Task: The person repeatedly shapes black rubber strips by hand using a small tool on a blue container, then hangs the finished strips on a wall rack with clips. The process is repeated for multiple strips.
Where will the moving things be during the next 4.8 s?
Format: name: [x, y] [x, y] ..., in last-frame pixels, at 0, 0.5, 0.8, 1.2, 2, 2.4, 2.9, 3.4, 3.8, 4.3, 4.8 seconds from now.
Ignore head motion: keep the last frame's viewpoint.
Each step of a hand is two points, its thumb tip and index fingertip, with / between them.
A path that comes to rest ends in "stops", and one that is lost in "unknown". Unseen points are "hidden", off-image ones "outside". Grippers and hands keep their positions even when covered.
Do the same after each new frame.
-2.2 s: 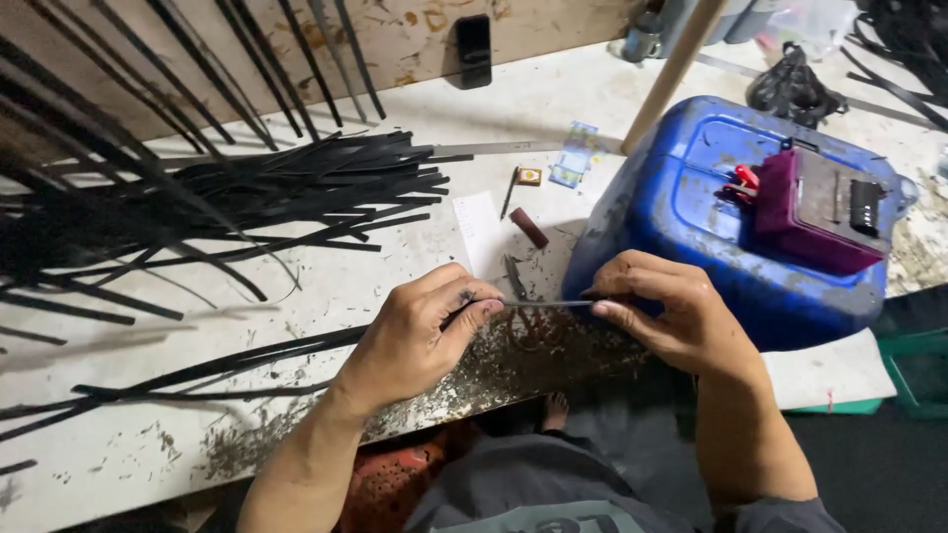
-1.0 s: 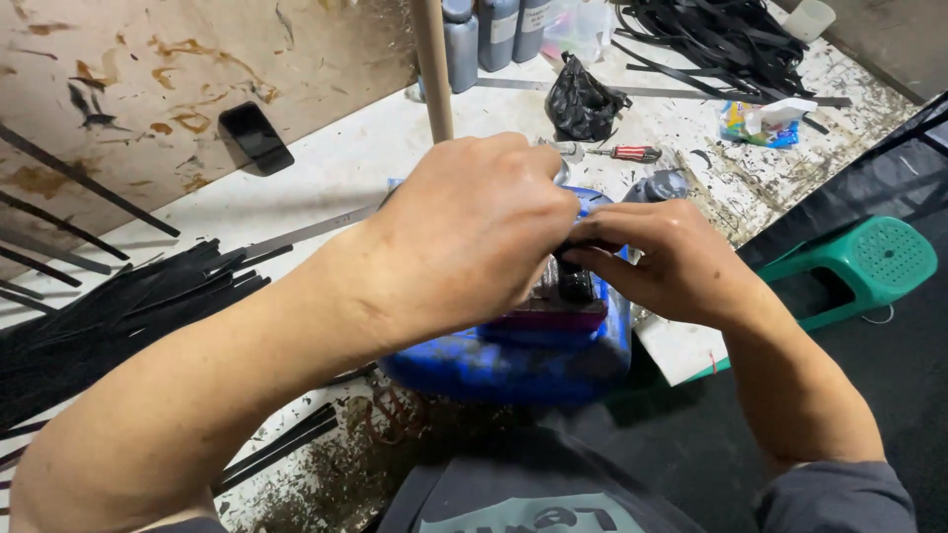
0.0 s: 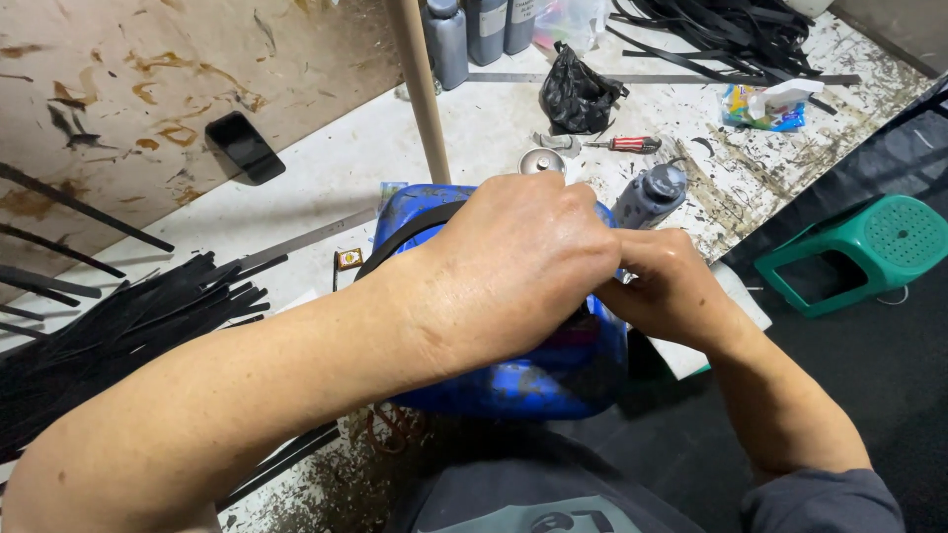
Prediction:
long black rubber strip: [413, 227] [406, 239] [532, 274] [515, 278] [391, 269] [398, 268] stops
left hand: [570, 257]/[564, 276] [569, 265]/[563, 283] [503, 285]/[500, 277] [482, 293]/[484, 285] [520, 287]/[527, 282] [537, 288]/[544, 281] [537, 283]/[542, 277] [543, 284]/[542, 283] [535, 281]/[542, 286] [541, 280]/[550, 278] [533, 277]/[545, 277]
right hand: [592, 266]/[596, 276] [602, 265]/[593, 270] [562, 278]/[556, 268] [552, 278]/[552, 275] [588, 280]/[590, 274] [581, 280]/[588, 275] [573, 276]/[582, 269] [583, 280]/[590, 273] [577, 281]/[581, 277] [584, 282]/[592, 283] [600, 279]/[606, 280]

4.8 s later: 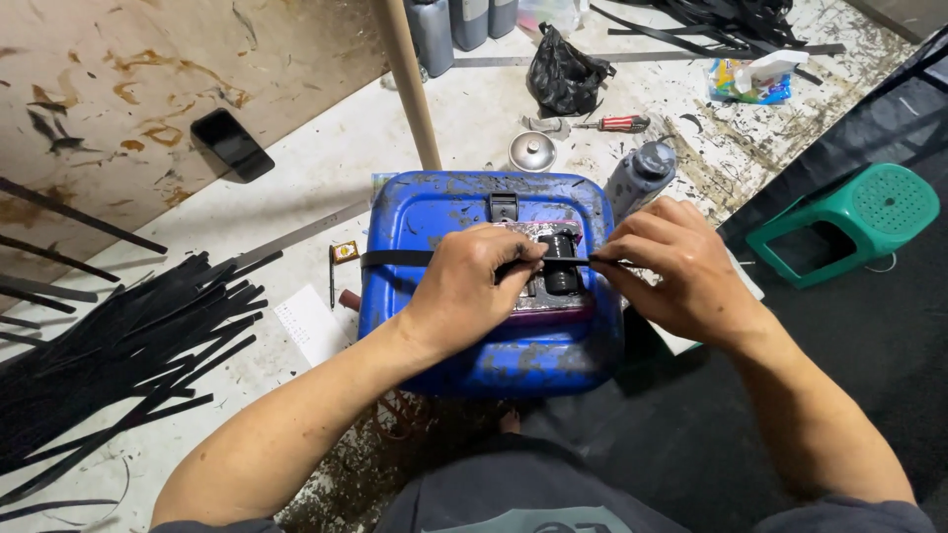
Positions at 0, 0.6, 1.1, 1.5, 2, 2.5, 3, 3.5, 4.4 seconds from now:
long black rubber strip: [400, 258] [395, 267] [398, 267] [404, 269] [552, 256] [555, 259] [561, 259] stops
right hand: [596, 261]/[602, 261] [589, 261]/[599, 259] [577, 261]/[583, 262] [584, 258]/[589, 262] [570, 258]/[578, 264] [573, 260]/[586, 267] [591, 261]/[603, 265] stops

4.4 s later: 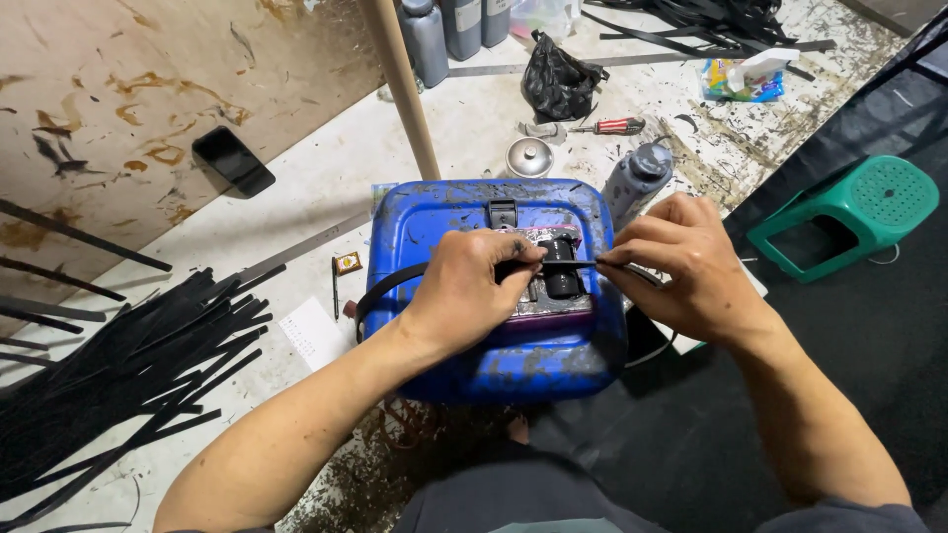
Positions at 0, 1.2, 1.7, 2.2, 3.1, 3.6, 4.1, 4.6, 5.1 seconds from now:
right hand: [598, 265]/[613, 270] [614, 261]/[624, 268] [610, 263]/[621, 270] [603, 261]/[609, 262] [597, 268]/[606, 267] [579, 267]/[589, 267] [574, 264]/[587, 265] [581, 266]/[596, 269] [588, 272]/[597, 268]

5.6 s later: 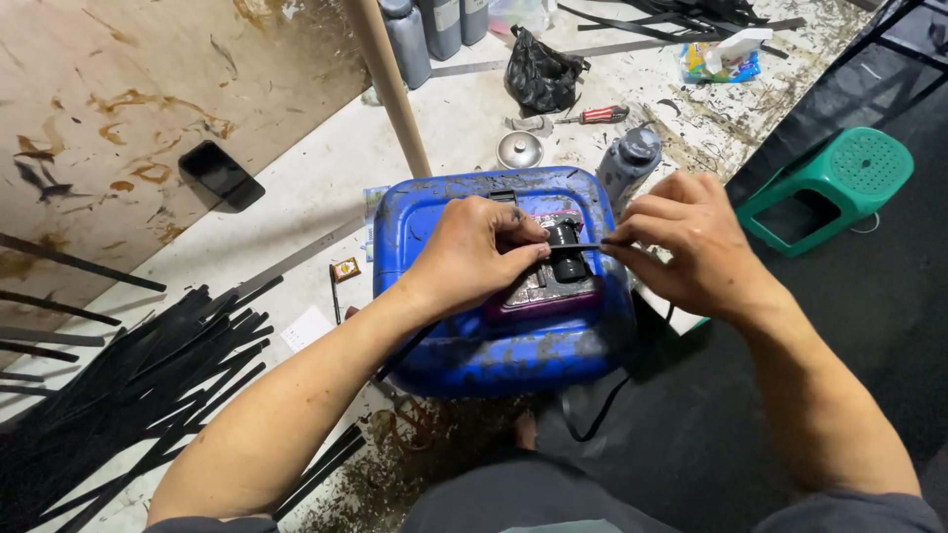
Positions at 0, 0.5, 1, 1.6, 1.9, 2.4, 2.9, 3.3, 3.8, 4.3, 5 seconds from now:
long black rubber strip: [575, 247] [583, 245] [582, 244] [581, 246] [588, 244] [625, 242] [658, 243] [674, 240] [684, 229] [685, 219] [679, 218]
left hand: [543, 250]/[543, 243] [538, 249]/[547, 236] [537, 248]/[545, 236] [536, 249]/[549, 242] [541, 246]/[551, 247] [567, 241]/[578, 247] [596, 239]/[604, 247] [611, 236]/[611, 242] [630, 235]/[646, 225] [627, 232]/[636, 217] [626, 232]/[636, 218]
right hand: [603, 250]/[616, 247] [623, 243]/[640, 245] [619, 244]/[637, 244] [613, 244]/[629, 244] [622, 240]/[638, 242] [663, 241]/[679, 243] [699, 245]/[717, 246] [714, 238]/[739, 243] [726, 221]/[766, 236] [718, 200]/[781, 229] [715, 194]/[781, 239]

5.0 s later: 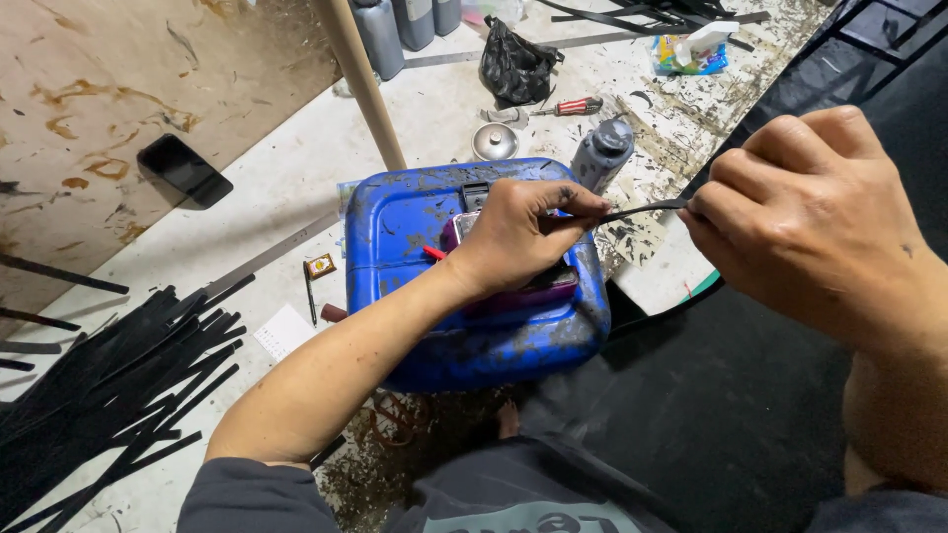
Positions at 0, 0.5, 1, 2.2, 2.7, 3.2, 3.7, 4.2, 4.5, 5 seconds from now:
long black rubber strip: [646, 207] [736, 195] [651, 265] outside outside outside outside outside outside outside
left hand: [596, 222]/[605, 209] [654, 184]/[679, 178] [641, 350]/[621, 343] outside outside outside outside outside outside outside
right hand: [679, 183]/[741, 226] [777, 213]/[816, 215] [723, 283]/[759, 308] outside outside outside outside outside outside outside

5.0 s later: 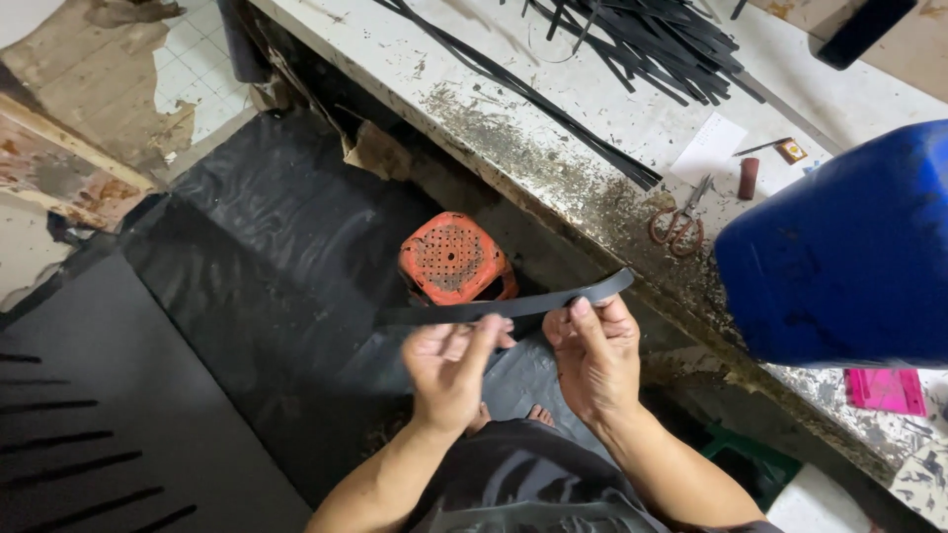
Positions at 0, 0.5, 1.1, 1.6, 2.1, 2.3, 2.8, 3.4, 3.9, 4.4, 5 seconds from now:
long black rubber strip: [526, 305] [527, 309] [529, 302] [510, 296] [504, 291] [506, 292] [496, 291] [506, 287] [537, 264] [512, 244] [445, 226]
left hand: [500, 324]/[495, 323] [503, 326]/[500, 330] [488, 322]/[499, 334] [471, 319]/[481, 325] [457, 316]/[465, 329] [471, 314]/[481, 329] [425, 318]/[440, 341] [436, 323]/[446, 334] [388, 332]/[395, 343] [346, 322]/[352, 337] [303, 307]/[309, 314]
right hand: [576, 298]/[579, 304] [581, 300]/[583, 305] [595, 288]/[600, 305] [579, 284]/[585, 298] [574, 274]/[582, 285] [561, 282]/[565, 293] [567, 276]/[581, 281] [588, 267]/[593, 272] [696, 218]/[705, 224] [645, 216]/[669, 216] [568, 190]/[585, 186]

